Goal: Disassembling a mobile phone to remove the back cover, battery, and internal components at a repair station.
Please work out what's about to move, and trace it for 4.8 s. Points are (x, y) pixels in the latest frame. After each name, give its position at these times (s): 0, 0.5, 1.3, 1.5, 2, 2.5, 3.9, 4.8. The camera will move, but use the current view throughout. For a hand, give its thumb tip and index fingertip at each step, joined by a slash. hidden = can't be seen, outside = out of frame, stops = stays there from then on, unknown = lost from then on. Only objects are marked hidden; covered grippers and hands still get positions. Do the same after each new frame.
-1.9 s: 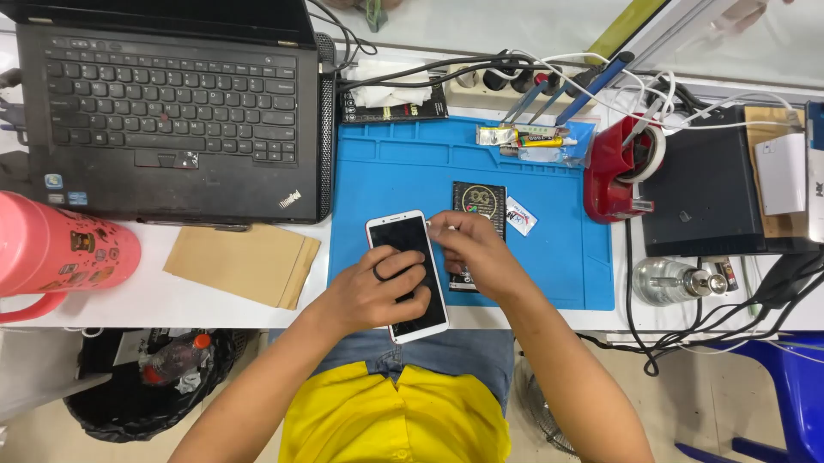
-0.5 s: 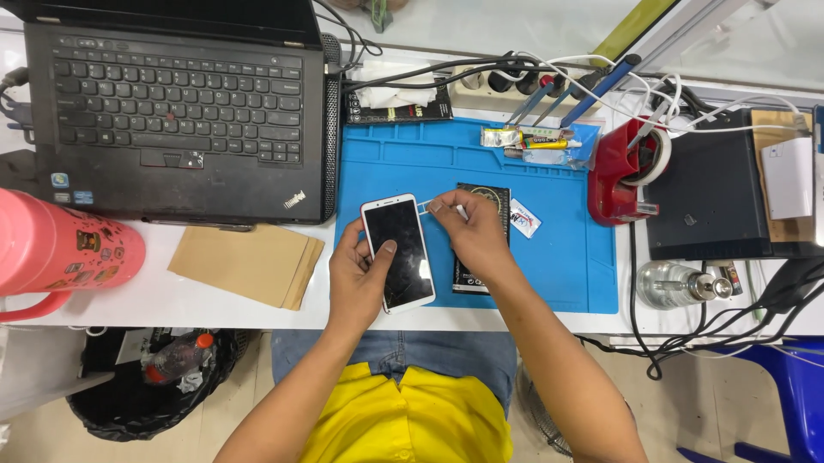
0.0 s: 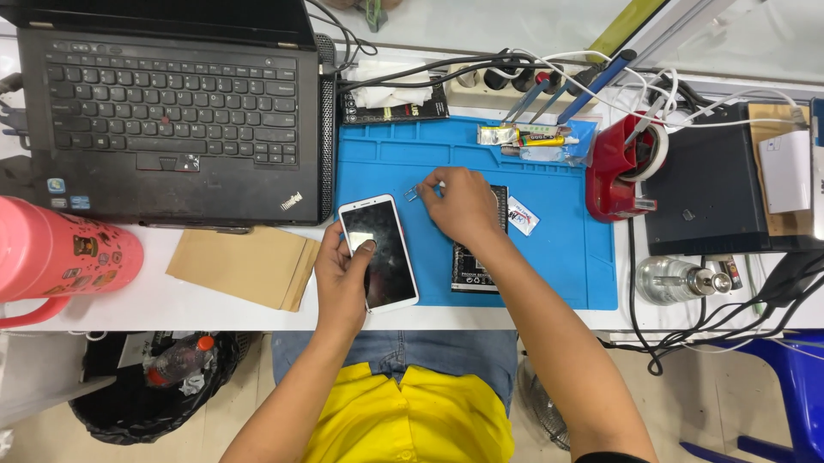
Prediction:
white and red smartphone: (379, 253) (399, 251) (415, 257) (413, 255) (411, 256) (413, 257) (410, 256) (414, 262)
left hand: (369, 241)/(363, 220) (401, 237)/(389, 213) (428, 247)/(412, 217) (426, 248)/(410, 217) (421, 248)/(407, 218) (422, 250)/(408, 217) (422, 247)/(406, 215) (425, 255)/(408, 218)
right hand: (430, 183)/(426, 184) (426, 186)/(434, 181) (536, 218)/(537, 215) (551, 213)/(546, 211) (666, 209)/(676, 201) (650, 190)/(636, 194) (644, 214)/(667, 203) (639, 221)/(666, 209)

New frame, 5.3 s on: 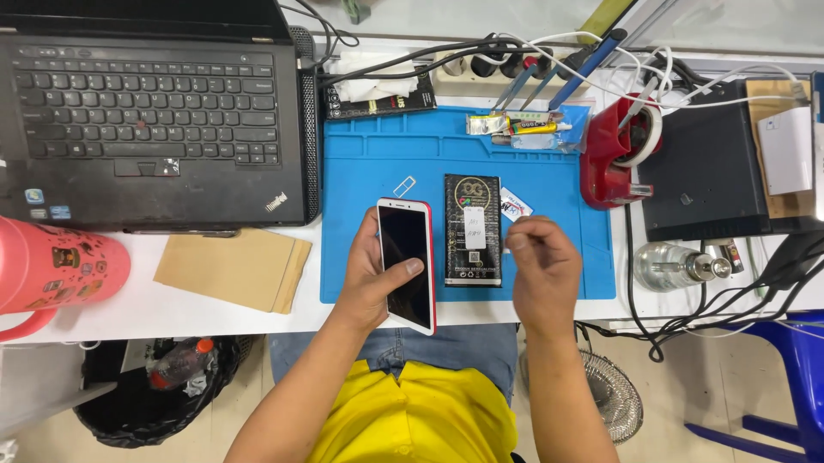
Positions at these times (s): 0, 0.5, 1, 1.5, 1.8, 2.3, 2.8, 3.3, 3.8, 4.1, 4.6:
white and red smartphone: (407, 265) (405, 265) (402, 262) (407, 271) (402, 268) (398, 263) (397, 267) (399, 269) (432, 264) (416, 263) (401, 246)
left hand: (421, 260)/(401, 217) (423, 264)/(400, 219) (421, 261)/(394, 221) (426, 271)/(402, 230) (419, 264)/(395, 224) (414, 260)/(387, 220) (413, 263)/(385, 223) (414, 263)/(386, 225) (427, 291)/(421, 237) (397, 266)/(395, 255) (420, 270)/(393, 217)
right hand: (514, 233)/(511, 230) (441, 255)/(450, 221) (439, 250)/(453, 219) (439, 258)/(433, 227) (443, 292)/(450, 247) (423, 320)/(429, 242) (443, 319)/(436, 239) (443, 304)/(431, 240) (441, 273)/(446, 246) (452, 267)/(468, 254) (430, 271)/(444, 262)

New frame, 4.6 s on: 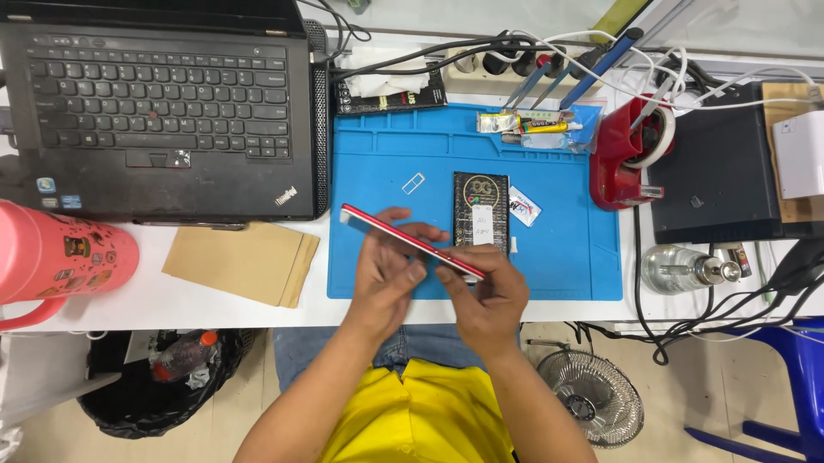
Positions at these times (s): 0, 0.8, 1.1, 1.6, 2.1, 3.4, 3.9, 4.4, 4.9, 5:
white and red smartphone: (412, 243) (401, 237) (455, 281) (405, 239) (432, 271) (375, 268) (381, 271) stops
left hand: (431, 268)/(405, 214) (439, 258)/(413, 228) (448, 276)/(447, 270) (408, 249)/(404, 227) (442, 273)/(443, 250) (365, 256)/(356, 241) (372, 253)/(366, 240) (377, 255)/(372, 243) stops
right hand: (441, 269)/(454, 260) (438, 285)/(460, 240) (455, 277)/(460, 265) (450, 269)/(460, 255) (441, 269)/(451, 247) (563, 208)/(557, 201) (576, 137)/(570, 127) (564, 131)/(555, 119) (572, 120)/(566, 113) (579, 125)/(577, 117)

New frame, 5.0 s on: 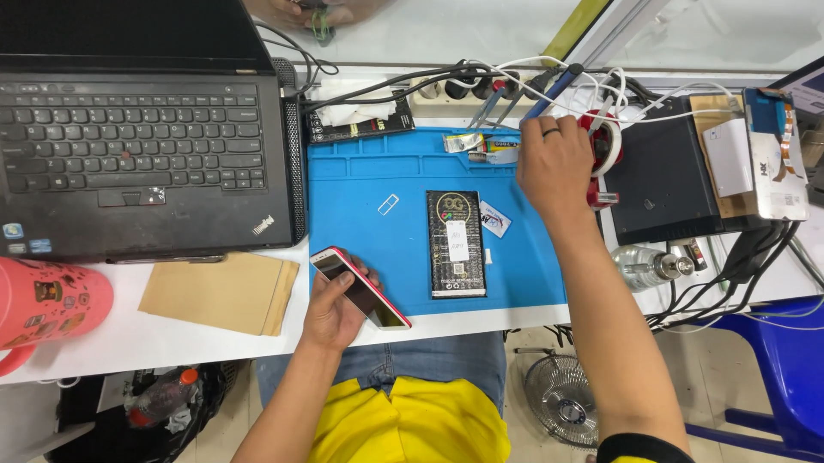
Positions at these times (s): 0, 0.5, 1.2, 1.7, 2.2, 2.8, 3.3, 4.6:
white and red smartphone: (362, 288) (392, 301) (390, 330) (384, 321) (374, 320) (373, 291) (392, 297) (386, 298)
flat metal pry tool: (505, 139) (492, 272) (495, 343) (526, 337) (391, 391) (395, 362) (448, 272) (454, 262)
left hand: (354, 274)/(350, 262) (401, 294)/(376, 273) (395, 332)/(387, 310) (401, 325)/(383, 303) (390, 322)/(370, 304) (384, 285)/(373, 272) (400, 288)/(384, 264) (396, 289)/(376, 264)
right hand: (533, 137)/(531, 130) (476, 282)/(488, 270) (469, 341)/(487, 330) (482, 355)/(488, 348) (413, 384)/(408, 317) (413, 364)/(403, 291) (417, 289)/(414, 287) (458, 286)/(426, 269)

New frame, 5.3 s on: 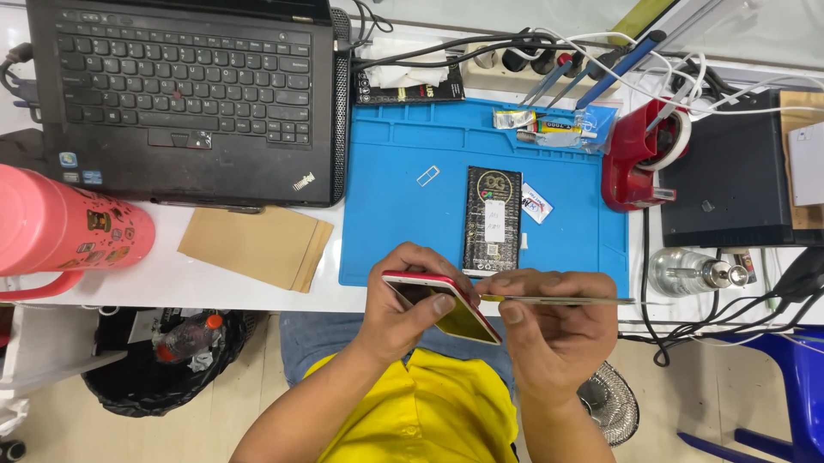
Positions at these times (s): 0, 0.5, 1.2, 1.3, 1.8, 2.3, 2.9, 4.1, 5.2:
white and red smartphone: (442, 306) (435, 308) (418, 299) (420, 303) (418, 310) (435, 290) (433, 282) (427, 288) (451, 228)
flat metal pry tool: (556, 300) (537, 315) (495, 371) (489, 378) (525, 356) (520, 321) (545, 257) (495, 340) (527, 220)
left hand: (453, 295)/(446, 277) (450, 302)/(450, 285) (449, 296)/(444, 285) (451, 300)/(446, 288) (451, 309)/(446, 295) (456, 272)/(453, 263) (458, 268)/(453, 256) (457, 274)/(450, 263) (467, 218)/(462, 202)
right hand: (510, 300)/(548, 290) (490, 308)/(521, 300) (459, 316)/(479, 325) (453, 315)/(479, 332) (465, 309)/(465, 319) (483, 293)/(477, 287) (486, 253)/(501, 252) (459, 278)/(467, 283) (497, 181)/(507, 186)

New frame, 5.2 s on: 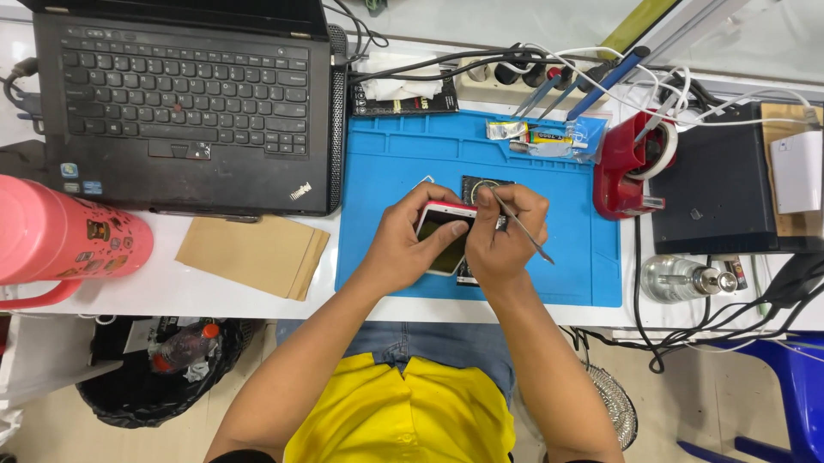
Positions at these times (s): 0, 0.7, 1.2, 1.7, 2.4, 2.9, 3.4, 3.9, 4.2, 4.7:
white and red smartphone: (445, 234) (440, 207) (436, 207) (446, 215) (450, 217) (453, 213) (442, 214) (437, 213) stops
flat metal pry tool: (520, 225) (522, 180) (469, 252) (503, 223) (482, 286) (534, 214) (512, 210) (464, 265) stops
left hand: (461, 224)/(457, 208) (445, 200)/(450, 197) (450, 203)/(456, 197) (459, 214)/(465, 206) (462, 217)/(472, 212) (461, 212)/(469, 205) (455, 214)/(461, 203) stops
right hand: (490, 188)/(500, 193) (478, 184)/(481, 182) (456, 206)/(454, 214) (473, 212)/(470, 212) (459, 241)/(464, 243) (495, 202)/(492, 198) (475, 203)/(475, 200) (451, 224)/(443, 222) stops

